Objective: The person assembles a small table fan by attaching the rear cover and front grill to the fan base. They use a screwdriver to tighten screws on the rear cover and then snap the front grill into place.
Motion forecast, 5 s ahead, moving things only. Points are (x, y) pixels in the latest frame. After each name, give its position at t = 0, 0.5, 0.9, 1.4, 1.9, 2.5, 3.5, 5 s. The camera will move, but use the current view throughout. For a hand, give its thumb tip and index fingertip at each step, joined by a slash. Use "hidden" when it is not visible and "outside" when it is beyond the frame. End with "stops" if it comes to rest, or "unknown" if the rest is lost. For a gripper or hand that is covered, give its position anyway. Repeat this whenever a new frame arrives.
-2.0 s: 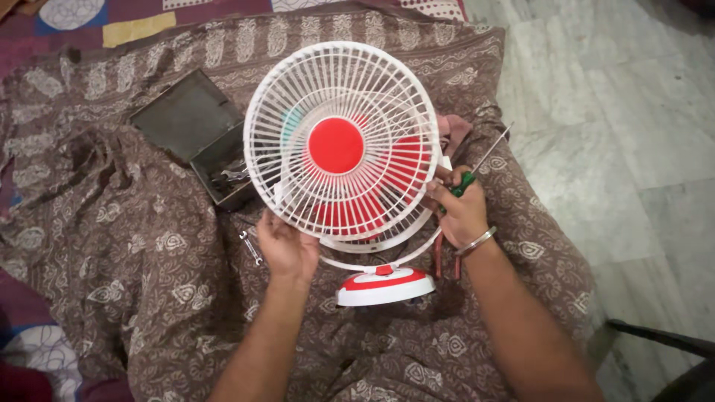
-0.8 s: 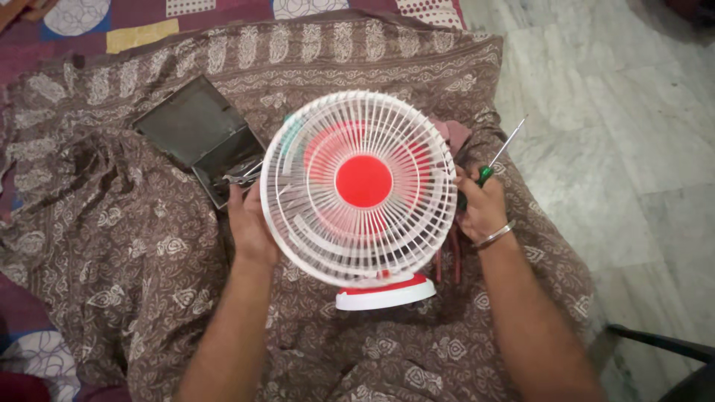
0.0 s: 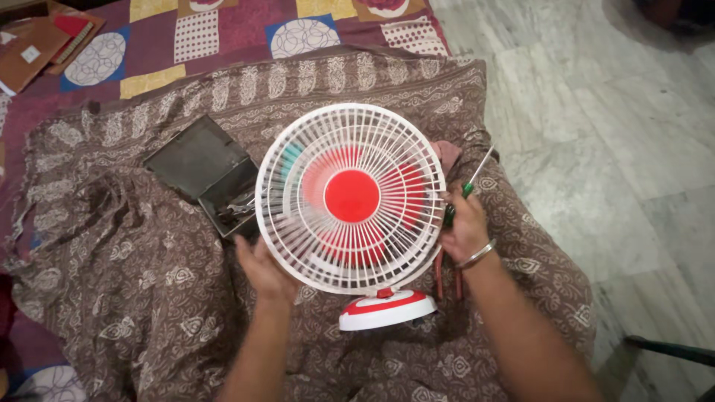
white front fan grill with red center cap: (351, 197) (347, 222) (341, 195) (364, 208) (368, 215) stops
green-handled screwdriver: (471, 182) (473, 170) (465, 191) (479, 170) (471, 179) (466, 182) (460, 193) (421, 111)
left hand: (238, 238)/(279, 213) (273, 220)/(260, 189) (282, 245)/(264, 225) (299, 234)/(282, 215) (316, 242)/(282, 225) (314, 233)/(281, 221) (316, 207)/(286, 185) (301, 166)/(309, 163)
right hand: (450, 191)/(451, 191) (441, 192)/(455, 187) (422, 218)/(440, 200) (441, 196)/(458, 186) (436, 199)/(450, 195) (430, 204)/(440, 177) (426, 203)/(447, 197) (395, 134)/(415, 135)

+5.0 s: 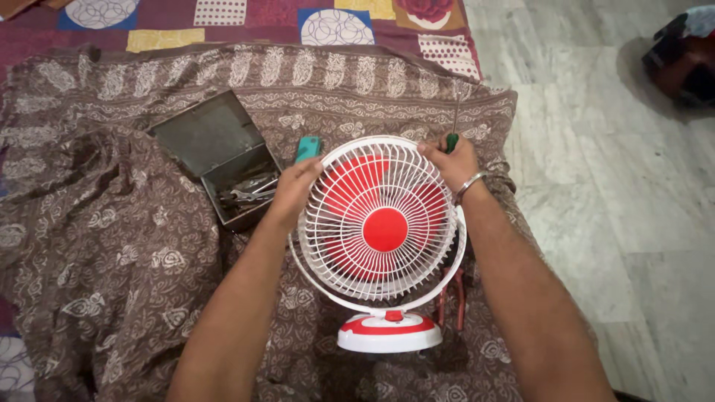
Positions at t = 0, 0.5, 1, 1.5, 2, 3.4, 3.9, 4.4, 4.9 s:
white front fan grill with red center cap: (382, 224) (381, 223) (380, 222) (377, 223) (379, 225) (378, 221) (376, 220) (381, 214) (384, 207)
red and white table fan body: (382, 248) (379, 246) (378, 246) (378, 246) (380, 247) (378, 243) (377, 240) (381, 239) (381, 232)
green-handled screwdriver: (454, 130) (420, 163) (424, 171) (463, 149) (468, 156) (477, 222) (478, 222) (487, 223) (487, 260)
left hand: (320, 164)/(327, 161) (318, 168)/(325, 161) (312, 170)/(320, 163) (310, 171)/(318, 164) (308, 173)/(316, 167) (312, 265)/(309, 250) (330, 283)/(331, 269) (330, 282)/(330, 273) (332, 286)/(331, 267)
right hand: (421, 147)/(442, 153) (389, 196)/(426, 148) (392, 195)/(430, 160) (432, 158)/(449, 151) (438, 162)/(448, 164) (453, 251)/(450, 230) (451, 248)/(454, 230) (455, 243)/(461, 232) (470, 265)/(472, 256)

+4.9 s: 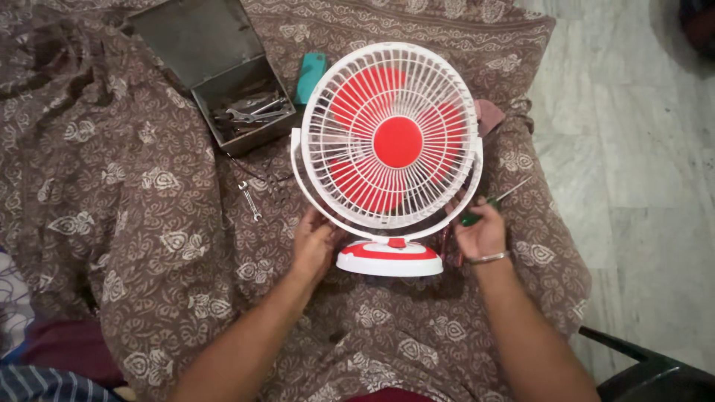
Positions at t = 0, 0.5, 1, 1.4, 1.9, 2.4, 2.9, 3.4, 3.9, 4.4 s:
green-handled screwdriver: (493, 202) (477, 218) (461, 217) (462, 217) (461, 215) (459, 215) (459, 210) (434, 235) (473, 213) (491, 199)
left hand: (334, 216)/(333, 198) (364, 232)/(362, 225) (360, 222)/(360, 214) (363, 220)/(364, 216) (352, 214)/(352, 209) (351, 210)/(354, 207) (359, 221)/(359, 205) (367, 224)/(361, 202) (346, 208)/(335, 187) (308, 160)/(310, 158)
right hand: (475, 205)/(478, 197) (445, 217)/(448, 205) (429, 220)/(430, 206) (428, 217)/(424, 209) (431, 216)/(428, 205) (424, 217)/(425, 206) (419, 218)/(413, 212) (416, 221)/(413, 211) (446, 206)/(439, 195) (459, 190)/(471, 200)

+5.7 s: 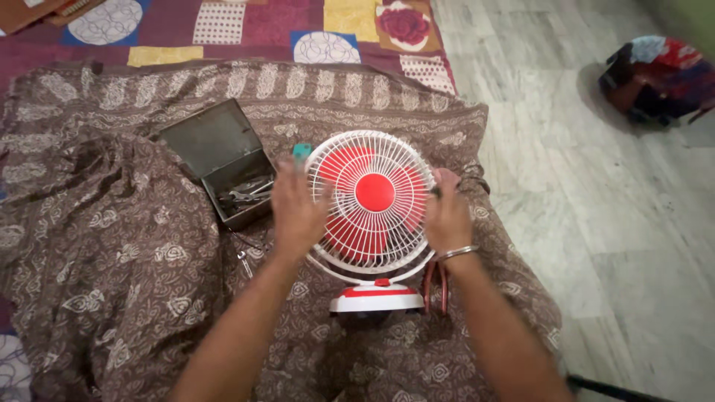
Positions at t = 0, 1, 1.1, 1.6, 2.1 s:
left hand: (328, 187)/(299, 162) (361, 214)/(339, 179) (360, 214)/(337, 179) (369, 217)/(333, 176) (370, 218)/(335, 176)
right hand: (433, 198)/(442, 183) (365, 215)/(393, 175) (366, 216)/(394, 174) (369, 216)/(399, 173) (369, 214)/(398, 169)

